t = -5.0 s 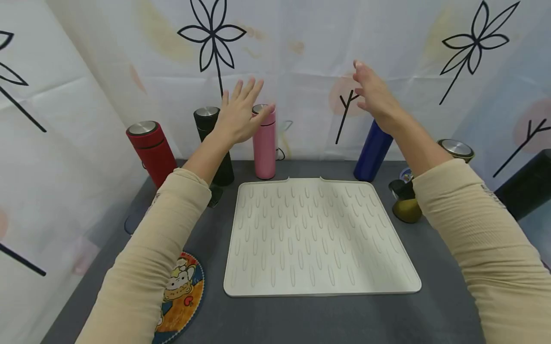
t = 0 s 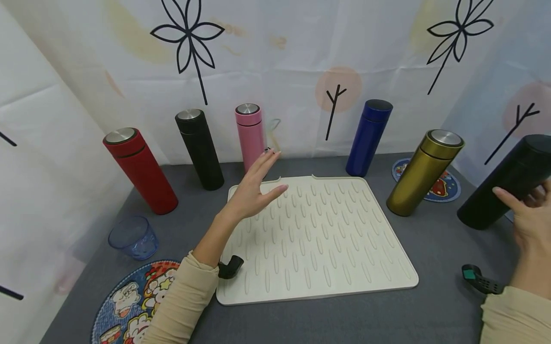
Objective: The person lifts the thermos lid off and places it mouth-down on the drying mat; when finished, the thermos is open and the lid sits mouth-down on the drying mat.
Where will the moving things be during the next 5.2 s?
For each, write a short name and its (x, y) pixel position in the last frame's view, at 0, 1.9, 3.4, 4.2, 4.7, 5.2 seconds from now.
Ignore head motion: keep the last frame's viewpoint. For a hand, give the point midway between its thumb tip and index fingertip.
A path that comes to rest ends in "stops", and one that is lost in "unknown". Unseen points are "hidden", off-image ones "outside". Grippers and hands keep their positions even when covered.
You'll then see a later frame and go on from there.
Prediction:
large black thermos body: hidden hidden (350, 191) (330, 205) stops
black thermos lid: hidden hidden (317, 178) (296, 200) stops
left hand: (281, 171) (288, 177) (301, 185) (308, 207) stops

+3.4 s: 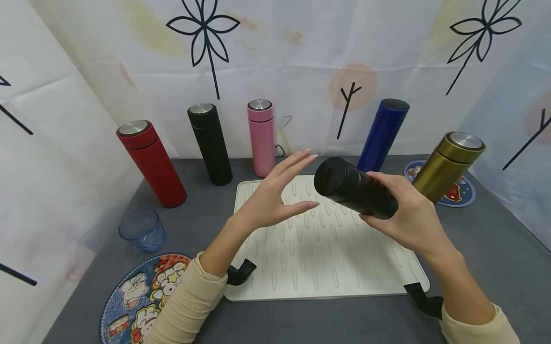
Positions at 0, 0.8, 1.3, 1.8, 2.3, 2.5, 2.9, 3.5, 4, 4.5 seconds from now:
large black thermos body: (363, 192) (342, 206) (345, 206) (345, 205) (345, 201) (344, 201) (347, 204) (345, 206) (346, 210) (344, 211)
black thermos lid: (331, 178) (308, 199) (309, 199) (309, 199) (308, 194) (307, 193) (310, 198) (308, 194) (308, 203) (306, 199)
left hand: (313, 184) (320, 207) (322, 208) (322, 207) (322, 197) (322, 195) (316, 201) (316, 195) (313, 205) (314, 203)
right hand: (367, 199) (348, 209) (350, 209) (351, 209) (352, 206) (352, 207) (354, 209) (351, 212) (352, 214) (350, 217)

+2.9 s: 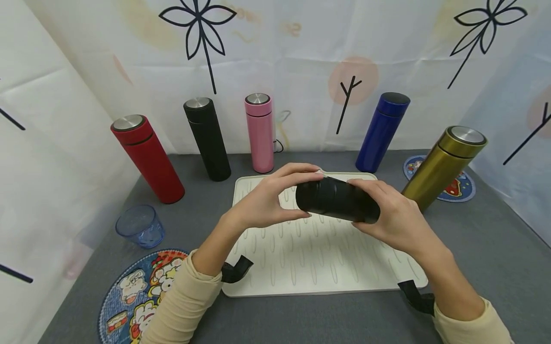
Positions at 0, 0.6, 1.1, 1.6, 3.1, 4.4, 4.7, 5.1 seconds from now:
large black thermos body: (346, 201) (344, 202) (345, 206) (343, 207) (342, 212) (342, 208) (341, 206) (344, 200)
black thermos lid: (308, 195) (306, 190) (306, 199) (304, 196) (304, 201) (304, 192) (304, 192) (300, 183)
left hand: (314, 198) (314, 192) (311, 202) (312, 200) (311, 204) (310, 193) (310, 193) (303, 181)
right hand: (352, 206) (350, 208) (350, 210) (348, 214) (346, 217) (345, 213) (346, 211) (350, 206)

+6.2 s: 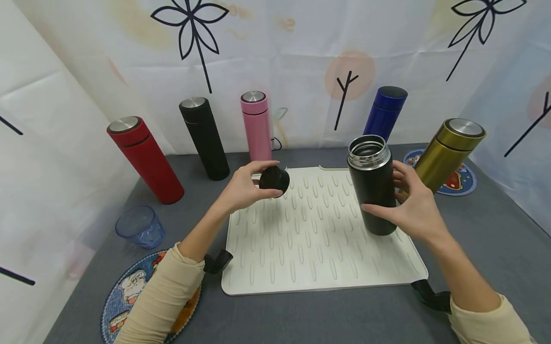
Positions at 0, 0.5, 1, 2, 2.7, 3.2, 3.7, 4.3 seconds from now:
large black thermos body: (375, 186) (393, 182) (402, 182) (443, 185) (479, 190) (498, 185) (515, 185) (521, 185)
black thermos lid: (275, 181) (265, 186) (261, 188) (260, 190) stops
left hand: (278, 178) (270, 183) (265, 186) (264, 187) (264, 187) (264, 188) (263, 187) (259, 186)
right hand: (376, 185) (395, 181) (403, 182) (443, 186) (479, 189) (507, 184) (528, 183) (541, 181)

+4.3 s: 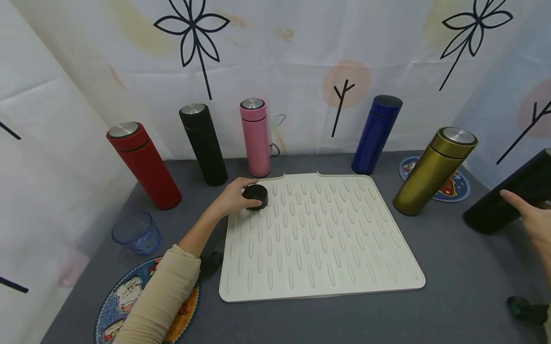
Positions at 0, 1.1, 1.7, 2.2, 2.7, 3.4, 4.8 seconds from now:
gold thermos: (435, 171) (435, 171) (435, 171) (435, 171) (435, 171) (436, 171) (387, 180)
right hand: (532, 187) (533, 184) (522, 186) (461, 183) (439, 177) (426, 177) (389, 187)

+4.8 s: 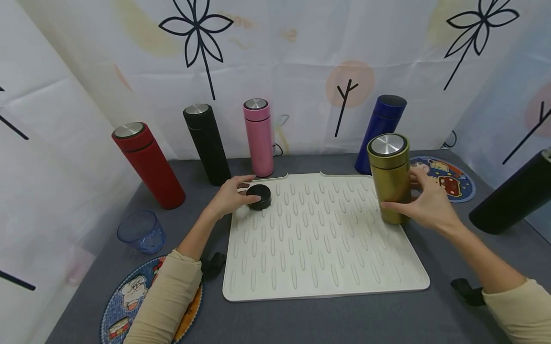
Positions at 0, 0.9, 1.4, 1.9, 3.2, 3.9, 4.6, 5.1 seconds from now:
gold thermos: (392, 179) (350, 184) (327, 195) (320, 208) (319, 210) stops
left hand: (255, 187) (277, 188) (289, 190) (293, 203) (295, 204) (294, 211) stops
right hand: (393, 187) (358, 199) (341, 206) (335, 216) (337, 217) stops

